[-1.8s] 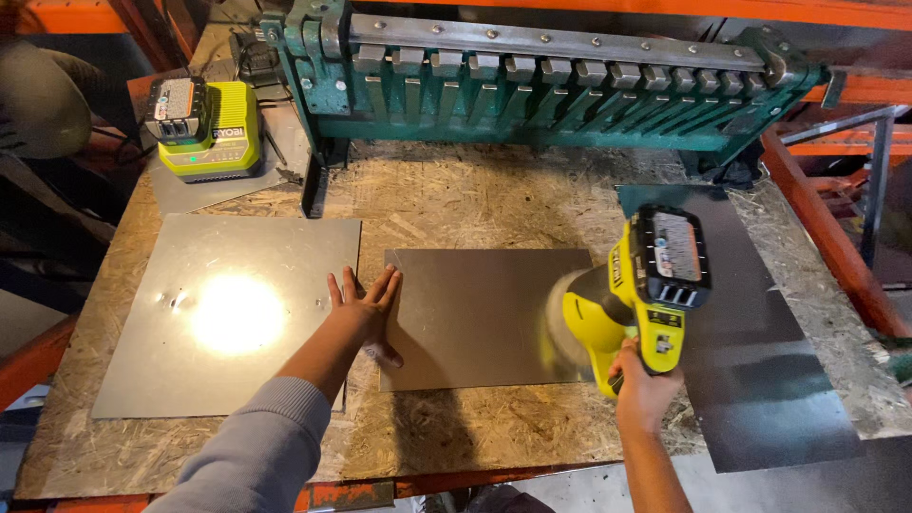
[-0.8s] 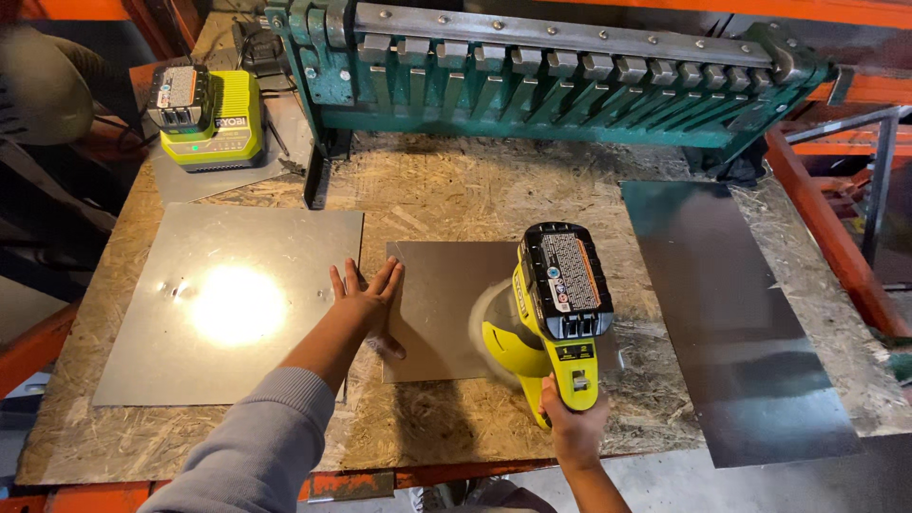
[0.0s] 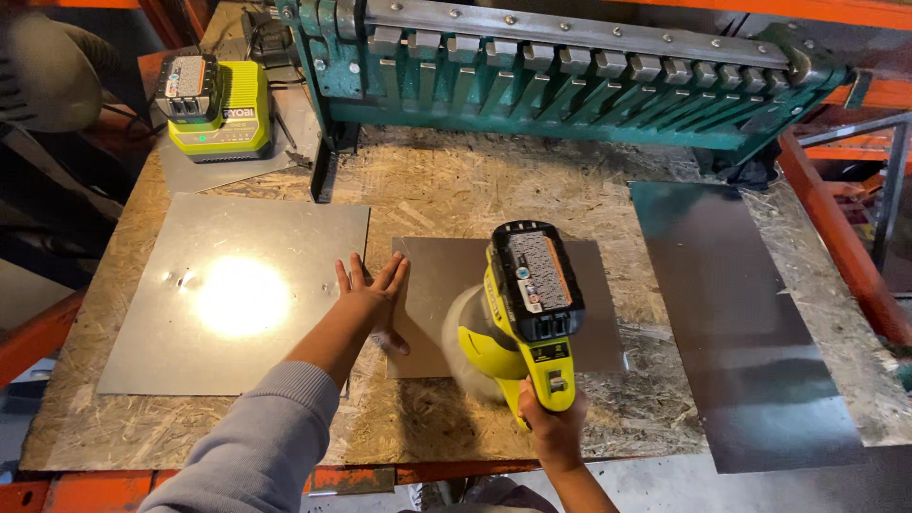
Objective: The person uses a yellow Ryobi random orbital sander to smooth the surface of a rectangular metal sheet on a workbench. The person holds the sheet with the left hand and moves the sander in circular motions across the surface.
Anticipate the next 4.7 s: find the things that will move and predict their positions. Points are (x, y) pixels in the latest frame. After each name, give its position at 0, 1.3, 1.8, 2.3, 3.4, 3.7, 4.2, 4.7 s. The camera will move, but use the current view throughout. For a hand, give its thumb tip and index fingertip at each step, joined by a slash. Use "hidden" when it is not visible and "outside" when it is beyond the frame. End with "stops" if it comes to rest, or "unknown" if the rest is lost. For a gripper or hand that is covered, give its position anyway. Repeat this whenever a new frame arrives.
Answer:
yellow Ryobi orbital sander: (516, 316) (499, 336) (506, 329) (504, 329) (566, 316) (581, 316) (613, 322) (628, 312)
right hand: (524, 389)/(524, 392) (510, 410)/(516, 428) (519, 401)/(520, 415) (521, 401)/(521, 414) (572, 378)/(573, 380) (582, 382)/(582, 380) (611, 383)/(613, 383) (622, 370)/(624, 377)

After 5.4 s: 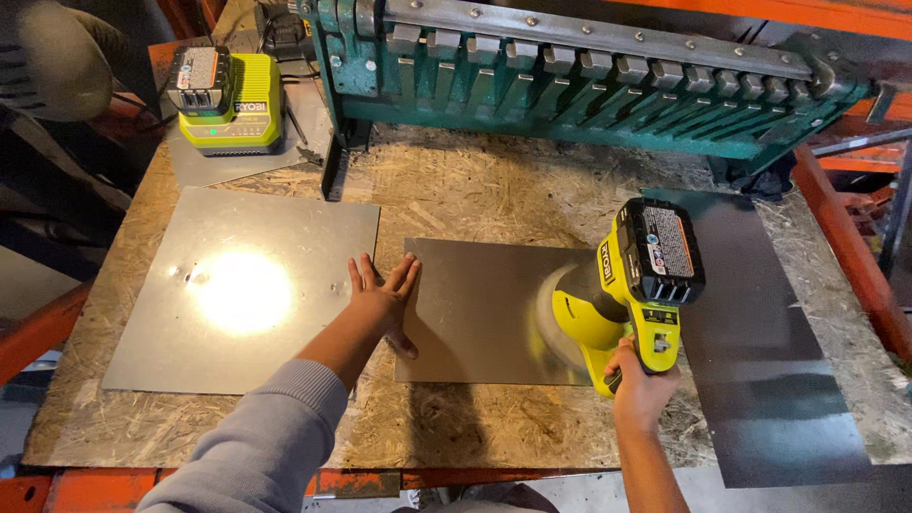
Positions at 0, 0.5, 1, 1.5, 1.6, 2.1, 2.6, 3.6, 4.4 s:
yellow Ryobi orbital sander: (627, 292) (637, 283) (641, 272) (607, 267) (599, 265) (578, 267) (558, 266) (502, 243) (483, 251)
right hand: (620, 352)/(622, 359) (627, 343)/(635, 343) (629, 316)/(631, 321) (600, 313)/(602, 316) (593, 314)/(596, 316) (572, 318)/(572, 321) (553, 316)/(555, 321) (500, 294)/(507, 300) (488, 301)/(494, 311)

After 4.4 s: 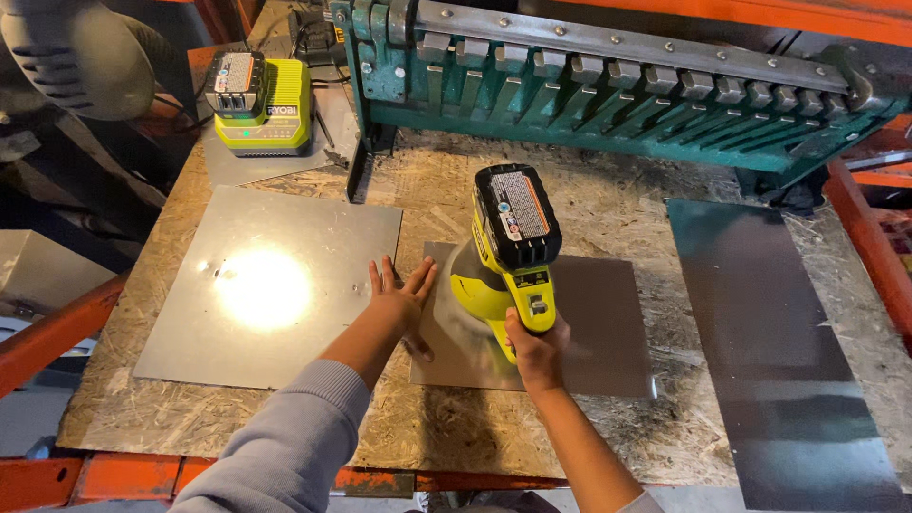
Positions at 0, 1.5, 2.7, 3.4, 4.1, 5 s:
yellow Ryobi orbital sander: (504, 258) (514, 322) (611, 343) (655, 340) (653, 293) (607, 267)
right hand: (508, 308)/(514, 318) (526, 392)/(531, 411) (605, 411)/(605, 410) (645, 398)/(647, 397) (642, 343)/(641, 355) (592, 312)/(595, 313)

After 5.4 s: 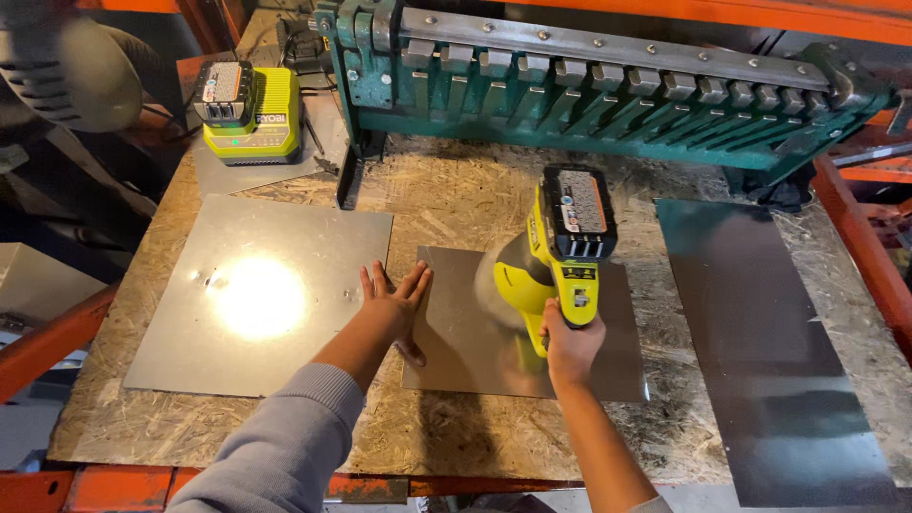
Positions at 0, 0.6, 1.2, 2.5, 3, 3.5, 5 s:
yellow Ryobi orbital sander: (557, 256) (510, 255) (501, 268) (500, 315) (498, 323) (534, 340) (622, 336)
right hand: (547, 303)/(552, 306) (509, 300)/(516, 310) (505, 319)/(510, 327) (505, 380)/(507, 400) (511, 392)/(515, 393) (540, 408)/(542, 424) (618, 398)/(619, 395)

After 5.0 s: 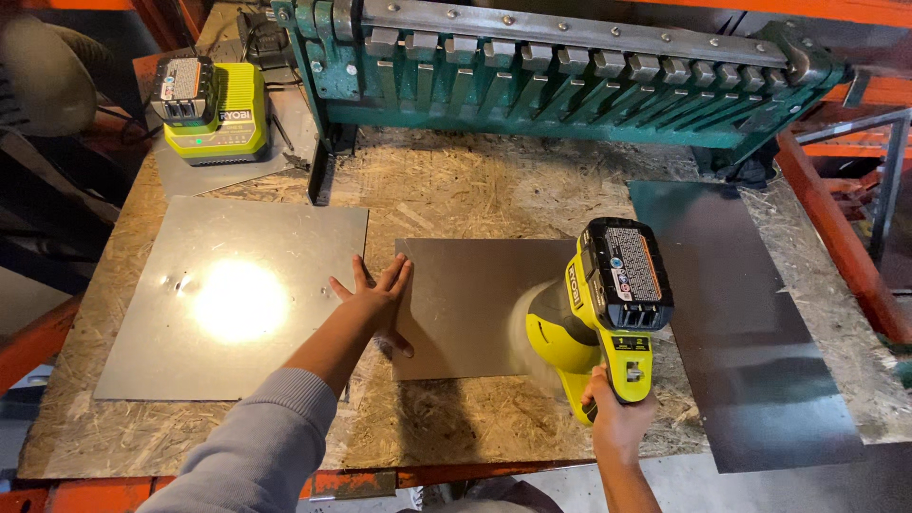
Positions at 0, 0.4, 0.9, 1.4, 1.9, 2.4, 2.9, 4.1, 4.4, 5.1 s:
yellow Ryobi orbital sander: (598, 315) (604, 315) (621, 308) (623, 297) (630, 299) (635, 301) (637, 297) (636, 291) stops
right hand: (596, 376)/(598, 373) (600, 377)/(600, 376) (612, 373)/(610, 380) (612, 354)/(609, 360) (620, 353)/(618, 368) (623, 353)/(623, 355) (626, 345)/(626, 351) (620, 338)/(623, 347) (623, 339)/(626, 349) (623, 334)/(625, 340)

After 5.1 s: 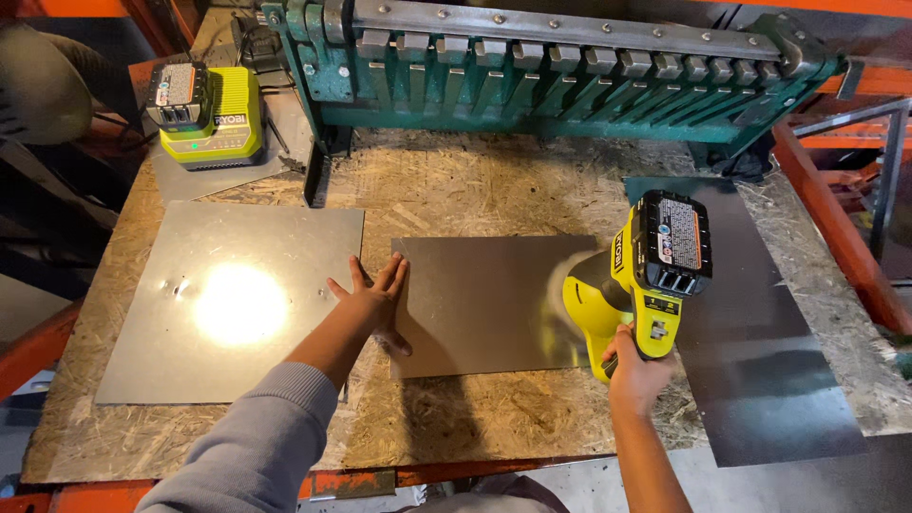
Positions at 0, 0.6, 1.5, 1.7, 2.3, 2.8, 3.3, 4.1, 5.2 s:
yellow Ryobi orbital sander: (636, 285) (630, 276) (598, 262) (606, 265) (622, 277) (621, 271) (591, 255) (558, 263) (515, 254)
right hand: (619, 329)/(621, 335) (615, 320)/(618, 324) (591, 306)/(591, 308) (594, 313)/(595, 316) (611, 323)/(613, 325) (605, 317)/(606, 326) (580, 299)/(581, 302) (544, 311)/(547, 315) (510, 300)/(517, 305)

